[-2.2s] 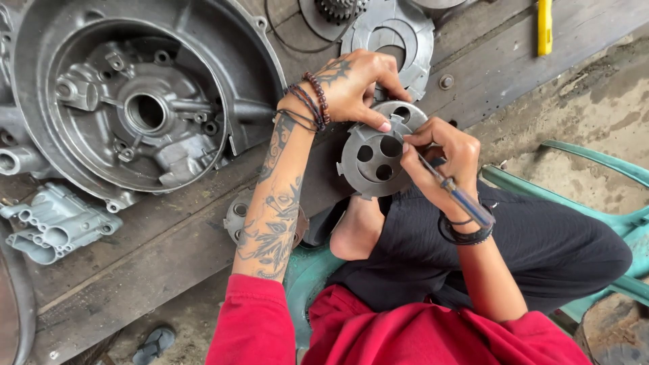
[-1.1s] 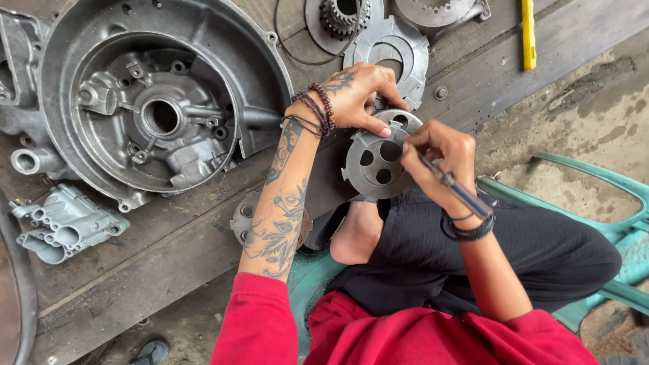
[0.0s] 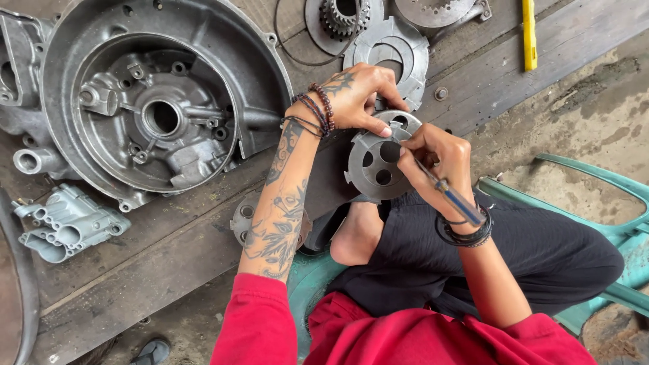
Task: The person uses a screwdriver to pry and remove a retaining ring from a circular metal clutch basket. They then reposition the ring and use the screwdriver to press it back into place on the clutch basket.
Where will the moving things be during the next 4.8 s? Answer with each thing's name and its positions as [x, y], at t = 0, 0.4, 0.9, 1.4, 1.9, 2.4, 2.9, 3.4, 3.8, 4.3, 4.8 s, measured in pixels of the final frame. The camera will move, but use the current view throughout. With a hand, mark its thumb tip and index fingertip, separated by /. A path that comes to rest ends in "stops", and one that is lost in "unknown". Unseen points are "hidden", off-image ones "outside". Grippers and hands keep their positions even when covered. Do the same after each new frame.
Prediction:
blue-handled screwdriver: [445, 189] [469, 182] [452, 182] [452, 175] [454, 186] [452, 173] [450, 177] [455, 183] [453, 175] [456, 180] [455, 184]
right hand: [405, 145]/[412, 155] [424, 135]/[427, 137] [406, 143]/[409, 144] [406, 137]/[411, 148] [405, 141]/[411, 151] [407, 137]/[414, 149] [407, 135]/[414, 145] [407, 140]/[413, 149] stops

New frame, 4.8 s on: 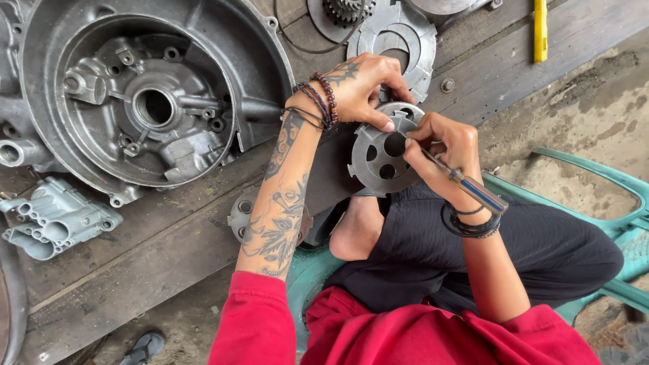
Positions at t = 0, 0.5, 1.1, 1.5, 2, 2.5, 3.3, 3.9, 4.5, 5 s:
blue-handled screwdriver: [461, 179] [459, 178] [457, 171] [459, 170] [475, 182] [528, 246] [568, 278] [593, 287] [599, 300] [633, 318]
flat tabbed metal clutch ring: [386, 157] [385, 156] [387, 154] [386, 153] [389, 155] [409, 143] stops
left hand: [388, 130]/[406, 105] [390, 130]/[407, 105] [390, 128]/[407, 105] [391, 128]/[408, 104] [392, 128]/[408, 104] [409, 95]/[408, 88] [399, 160]/[373, 118] [383, 152]/[361, 100] [371, 151]/[359, 99] [370, 148]/[366, 90]
right hand: [411, 135]/[418, 145] [410, 135]/[417, 146] [412, 130]/[417, 139] [412, 131]/[418, 141] [419, 132]/[427, 145] [503, 197]/[505, 201] [535, 237]/[537, 232] [576, 247]/[582, 239] [586, 257]/[585, 252] [628, 275]/[624, 260]

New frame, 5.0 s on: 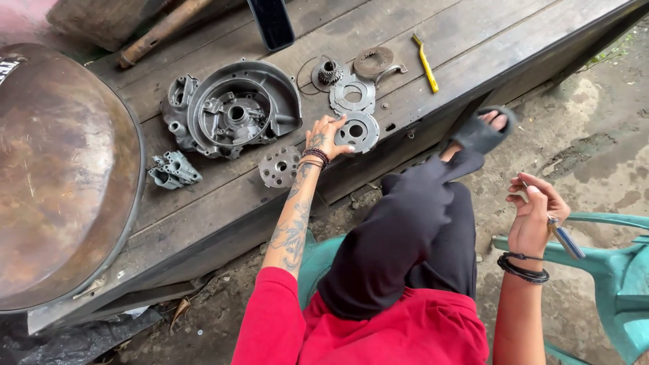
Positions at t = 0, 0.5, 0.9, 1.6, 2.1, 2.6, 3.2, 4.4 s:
blue-handled screwdriver: [554, 224] [521, 208] [501, 189] [508, 199] [497, 164] [417, 115] [412, 116] [409, 115]
flat tabbed metal clutch ring: [356, 132] [356, 132] [356, 132] [356, 132] [378, 114] [372, 117] stops
left hand: [353, 150]/[346, 116] [364, 159]/[350, 110] [368, 155]/[367, 105] [388, 138]/[365, 106] [387, 111]/[376, 94] [376, 109]/[380, 98] [374, 104]/[381, 92] [370, 107]/[382, 96]
right hand: [529, 186]/[521, 176] [494, 178]/[486, 171] [476, 164]/[469, 156] [492, 172]/[485, 162] [470, 138]/[469, 129] [392, 105]/[392, 99] [385, 105]/[385, 105] [379, 105]/[384, 107]

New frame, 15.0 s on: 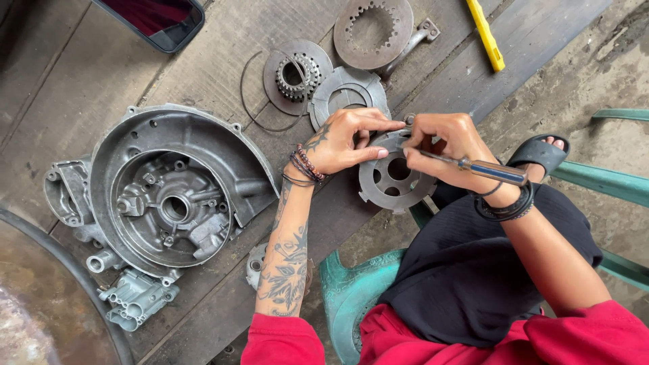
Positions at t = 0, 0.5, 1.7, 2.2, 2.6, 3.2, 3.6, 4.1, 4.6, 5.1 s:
blue-handled screwdriver: [469, 165] [465, 161] [499, 151] [523, 161] [498, 180] [460, 194] [460, 198] [462, 195] [460, 196] [457, 200]
flat tabbed metal clutch ring: [396, 173] [396, 172] [414, 123] [410, 136] [382, 168] stops
left hand: [387, 151]/[403, 125] [388, 150]/[404, 125] [378, 131]/[381, 94] [373, 129]/[375, 119] [391, 134]/[394, 129] [395, 145]/[395, 124] [396, 145]/[405, 125] [397, 145]/[408, 124] stops
right hand: [403, 146]/[415, 153] [404, 141]/[413, 145] [441, 124]/[447, 115] [497, 108]/[457, 98] [443, 142]/[447, 131] [416, 161]/[416, 155] [412, 157]/[420, 161] [415, 151]/[425, 161] stops

